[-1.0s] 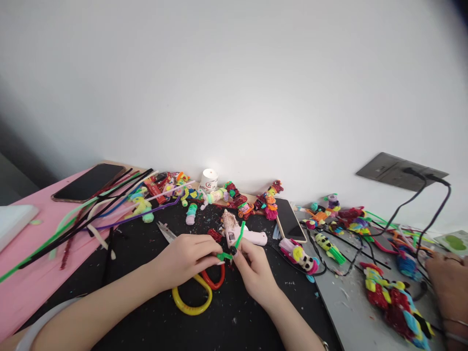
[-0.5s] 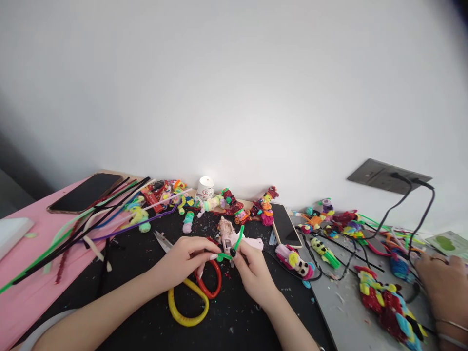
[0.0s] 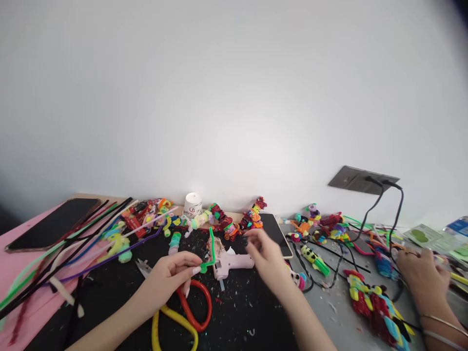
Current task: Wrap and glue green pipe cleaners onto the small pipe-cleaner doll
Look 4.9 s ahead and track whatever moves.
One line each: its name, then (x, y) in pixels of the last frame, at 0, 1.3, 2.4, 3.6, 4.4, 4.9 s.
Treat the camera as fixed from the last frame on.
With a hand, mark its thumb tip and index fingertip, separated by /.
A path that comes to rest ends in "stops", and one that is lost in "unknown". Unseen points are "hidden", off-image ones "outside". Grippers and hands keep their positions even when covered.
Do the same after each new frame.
green pipe cleaner: (213, 257) (212, 257) (219, 265) (215, 270) (220, 265) (215, 270)
left hand: (200, 268)/(201, 267) (199, 264)/(200, 268) (198, 265)/(198, 267) (196, 270)/(202, 275) (197, 273)/(206, 267) (199, 276)/(205, 279)
right hand: (250, 244)/(246, 238) (219, 268)/(218, 247) (226, 256)/(225, 268) (217, 265)/(216, 273) (221, 261)/(224, 276) (217, 268)/(222, 282)

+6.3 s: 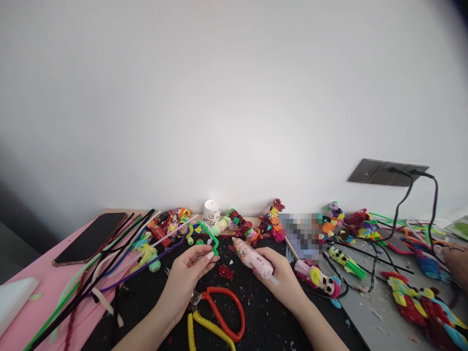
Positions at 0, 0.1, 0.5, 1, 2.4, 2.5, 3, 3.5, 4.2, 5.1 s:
green pipe cleaner: (215, 240) (215, 241) (222, 246) (222, 246) (223, 247) (222, 247) stops
left hand: (215, 252)/(212, 249) (216, 253)/(213, 249) (221, 259)/(219, 257) (222, 260)/(219, 259) (221, 261)/(219, 260) (222, 261)/(220, 261) (220, 258)/(218, 257) stops
right hand: (258, 268)/(250, 259) (257, 269)/(251, 264) (252, 274)/(250, 261) (250, 275)/(241, 260) (252, 271)/(244, 257) (251, 272)/(244, 257) (250, 272)/(244, 260) (247, 278)/(239, 262) (250, 276)/(242, 261) (250, 274)/(241, 262)

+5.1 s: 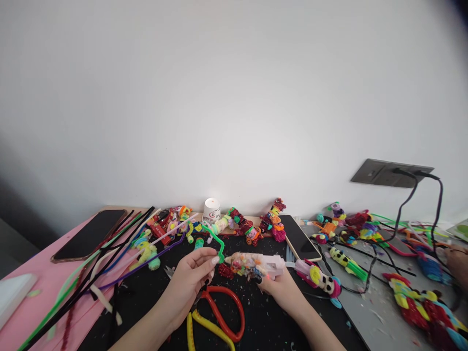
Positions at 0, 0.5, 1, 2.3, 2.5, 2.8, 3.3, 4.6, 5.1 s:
green pipe cleaner: (221, 243) (222, 247) (221, 246) (231, 256) (240, 269) (248, 277) (247, 283) (249, 275) (248, 278)
pale pink hot glue gun: (257, 263) (258, 263) (257, 265) (246, 266) (247, 264) (244, 261) stops
left hand: (220, 256)/(217, 254) (223, 262)/(220, 261) (221, 261)/(218, 259) (223, 268)/(225, 267) (229, 278)/(234, 283) (233, 286)/(240, 294) (231, 282)/(231, 282) (230, 282)/(234, 276) (228, 280)/(234, 285)
right hand: (251, 275)/(242, 262) (253, 273)/(251, 274) (252, 275)/(246, 267) (266, 279)/(250, 251) (257, 274)/(249, 255) (248, 276)/(255, 291) (245, 279)/(252, 296) (253, 273)/(248, 281) (248, 277)/(242, 286)

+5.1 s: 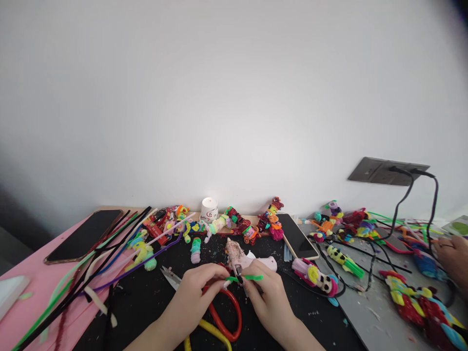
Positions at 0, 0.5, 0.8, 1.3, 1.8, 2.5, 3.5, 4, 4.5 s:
green pipe cleaner: (245, 278) (245, 278) (245, 278) (245, 276) (246, 277) (244, 282) (239, 286) (237, 288) (243, 277)
left hand: (225, 280)/(231, 284) (226, 278)/(230, 285) (225, 280)/(230, 284) (229, 280)/(227, 280) (232, 277)/(226, 276) stops
right hand: (245, 276)/(239, 286) (244, 277)/(238, 286) (244, 276)/(239, 287) (243, 276)/(239, 285) (242, 276)/(241, 287) (236, 280)/(233, 295) (231, 286)/(225, 302) (230, 289)/(223, 302) (239, 278)/(242, 294)

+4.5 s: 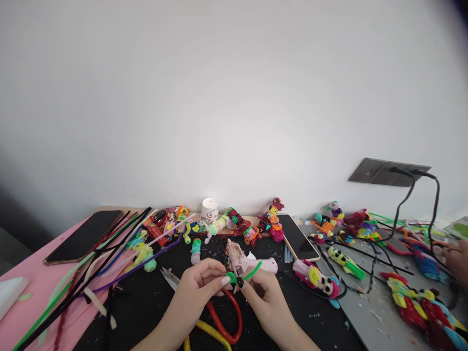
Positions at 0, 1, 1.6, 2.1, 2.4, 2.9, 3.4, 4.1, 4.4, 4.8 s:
green pipe cleaner: (244, 279) (245, 276) (245, 277) (242, 277) (244, 276) (244, 277) (242, 276) (219, 244) stops
pale pink hot glue gun: (241, 262) (241, 262) (241, 262) (241, 262) (241, 262) (241, 262) (241, 262) (243, 265) (244, 264) (254, 261)
left hand: (231, 276)/(226, 275) (232, 282)/(230, 273) (230, 288)/(232, 277) (230, 288)/(232, 282) (230, 286)/(231, 279) (232, 287)/(233, 282) (232, 285)/(233, 282) (213, 254)/(210, 250) stops
right hand: (239, 279)/(242, 296) (245, 277)/(250, 298) (242, 281)/(248, 298) (240, 282)/(249, 298) (240, 281)/(250, 296) (241, 282)/(249, 298) (239, 278)/(247, 296) (259, 278)/(245, 253) (258, 277)/(247, 256) (248, 272)/(244, 256)

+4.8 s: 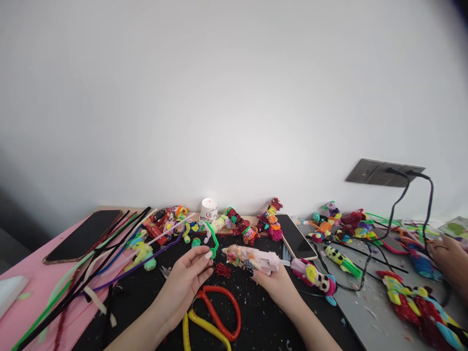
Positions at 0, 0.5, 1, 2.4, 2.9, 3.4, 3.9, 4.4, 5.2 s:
green pipe cleaner: (216, 242) (218, 245) (218, 244) (211, 239) (220, 248) (241, 280) (242, 279) (252, 265) (250, 267)
pale pink hot glue gun: (253, 259) (250, 261) (250, 260) (248, 253) (240, 264) stops
small glittery red pipe-cleaner piece: (223, 270) (223, 270) (223, 270) (223, 270) (223, 270) (223, 271) (222, 272) (222, 272) (215, 263)
left hand: (211, 255)/(209, 249) (215, 258)/(211, 252) (213, 258)/(211, 253) (208, 250)/(205, 247) (217, 257)/(213, 256) (231, 287)/(234, 291) (233, 294)/(238, 290) (221, 278)/(227, 269) (217, 267)/(219, 256)
right hand: (247, 270)/(243, 255) (244, 273)/(240, 257) (246, 272)/(240, 255) (257, 269)/(247, 251) (267, 273)/(247, 246) (244, 277)/(243, 289) (243, 275)/(250, 289) (255, 261)/(258, 275) (253, 259)/(255, 266)

